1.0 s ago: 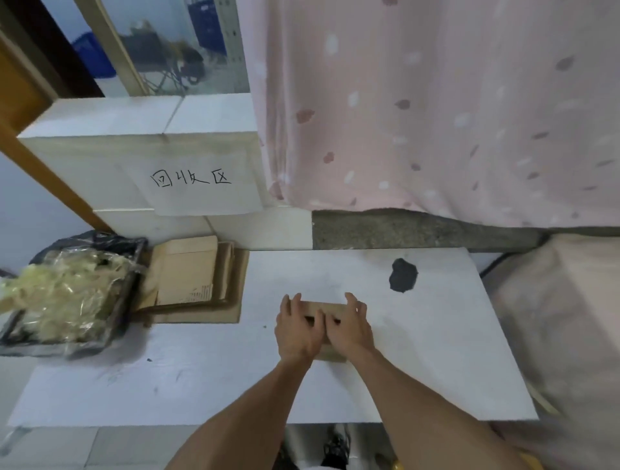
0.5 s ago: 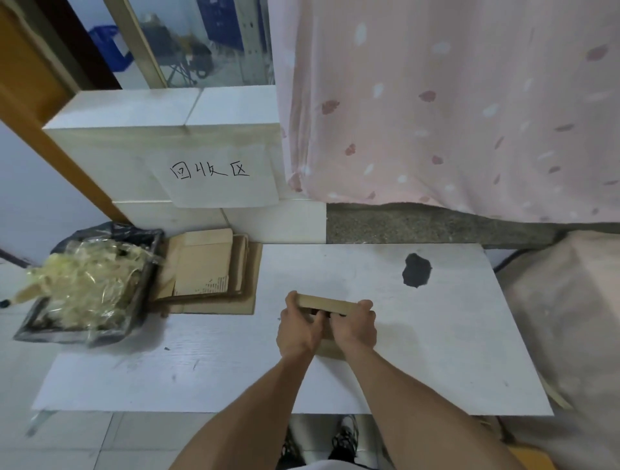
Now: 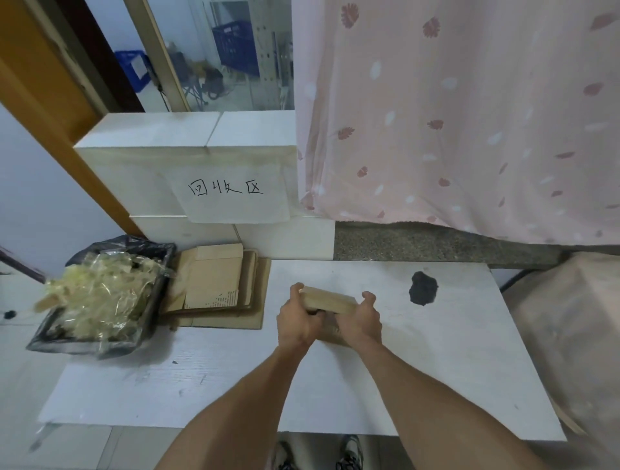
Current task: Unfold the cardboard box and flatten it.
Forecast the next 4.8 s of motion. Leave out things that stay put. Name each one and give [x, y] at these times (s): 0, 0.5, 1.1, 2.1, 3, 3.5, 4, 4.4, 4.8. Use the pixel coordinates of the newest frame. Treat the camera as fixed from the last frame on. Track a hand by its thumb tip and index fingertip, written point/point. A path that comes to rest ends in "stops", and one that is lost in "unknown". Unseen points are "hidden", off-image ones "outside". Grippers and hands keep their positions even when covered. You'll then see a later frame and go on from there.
small brown cardboard box: [327, 313] [324, 321] [325, 340] [327, 355] [323, 352] [303, 311] [259, 287] [226, 279] [208, 275]
left hand: [322, 309]/[303, 286] [290, 314]/[295, 297] [323, 366]/[319, 332] [310, 364]/[315, 345] [306, 344]/[281, 334] [287, 305]/[259, 294] [252, 296]/[226, 276] [216, 274]/[200, 272] [207, 287]/[202, 285]
right hand: [337, 313]/[363, 294] [351, 325]/[357, 300] [327, 370]/[342, 334] [334, 375]/[338, 354] [344, 356]/[373, 327] [332, 292]/[346, 280] [279, 286]/[294, 274] [252, 288]/[262, 271] [229, 286]/[236, 272]

